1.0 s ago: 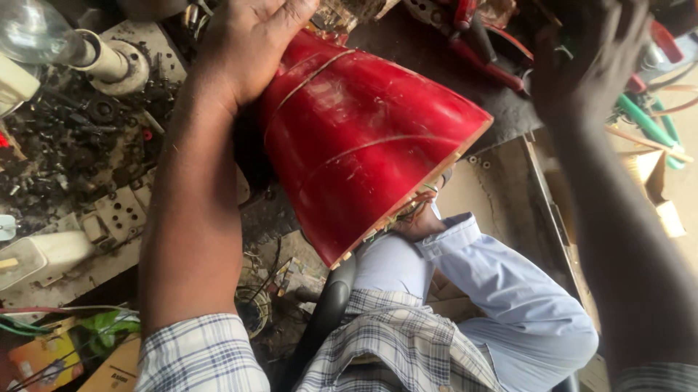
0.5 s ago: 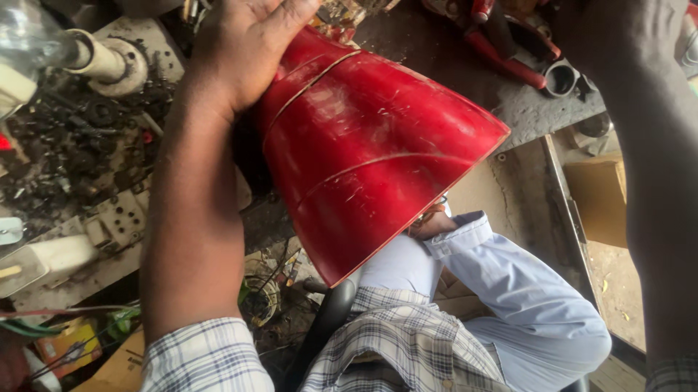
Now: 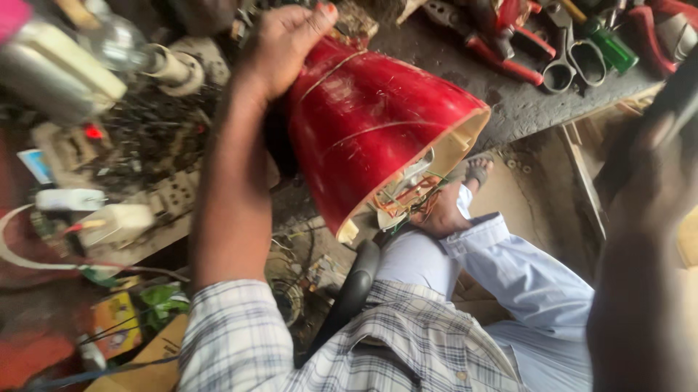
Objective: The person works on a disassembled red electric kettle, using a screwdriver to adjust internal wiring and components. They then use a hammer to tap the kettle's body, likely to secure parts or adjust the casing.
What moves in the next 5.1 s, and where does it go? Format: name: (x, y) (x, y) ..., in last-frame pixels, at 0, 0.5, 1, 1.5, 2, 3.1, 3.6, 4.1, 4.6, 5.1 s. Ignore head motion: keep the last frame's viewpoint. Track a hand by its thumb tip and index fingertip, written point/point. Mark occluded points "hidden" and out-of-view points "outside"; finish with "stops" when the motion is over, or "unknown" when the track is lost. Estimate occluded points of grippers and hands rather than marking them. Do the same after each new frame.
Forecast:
red kettle body: (376, 136) (363, 116) (364, 109) (355, 109) (352, 105) (355, 105) (357, 104) (356, 107) stops
black-handled hammer: (660, 120) (595, 238) (508, 158) (466, 179) (439, 217) (467, 186) (487, 188) (510, 170) (474, 201) (500, 195)
left hand: (330, 10)/(321, 46) (317, 7)/(312, 17) (265, 61)/(269, 43) (259, 70)/(262, 52) (247, 73)/(256, 60) (255, 86)/(261, 67) (257, 86)/(263, 71) stops
right hand: (626, 122)/(637, 96) (543, 251)/(570, 232) (459, 194)/(494, 140) (429, 212)/(449, 165) (429, 237)/(447, 213) (458, 209)/(464, 178) (467, 200)/(512, 160) (483, 172)/(503, 131) (471, 203)/(493, 164) (480, 195)/(477, 183)

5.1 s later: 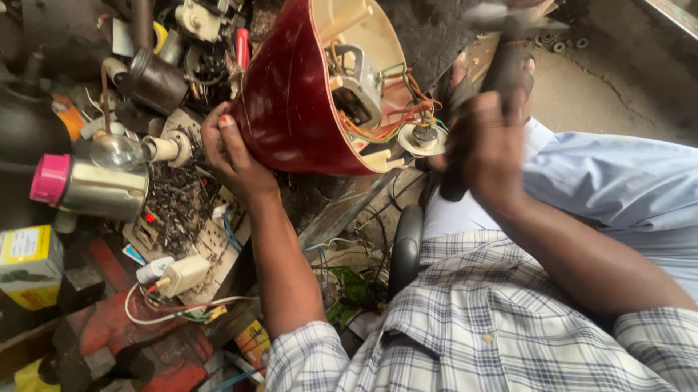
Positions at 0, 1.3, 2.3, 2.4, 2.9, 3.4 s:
red kettle body: (316, 90) (314, 81) (327, 82) (327, 85) (330, 76) (334, 71)
black-handled hammer: (493, 93) (518, 139) outside outside outside outside
left hand: (220, 120)/(225, 104) (220, 118)/(225, 102) (214, 84)/(235, 92) (212, 81)/(235, 94) (219, 79)/(238, 94) (221, 80)/(241, 93)
right hand: (465, 105)/(468, 93) (508, 151)/(534, 103) outside outside outside/(691, 45) (690, 49)/(690, 37)

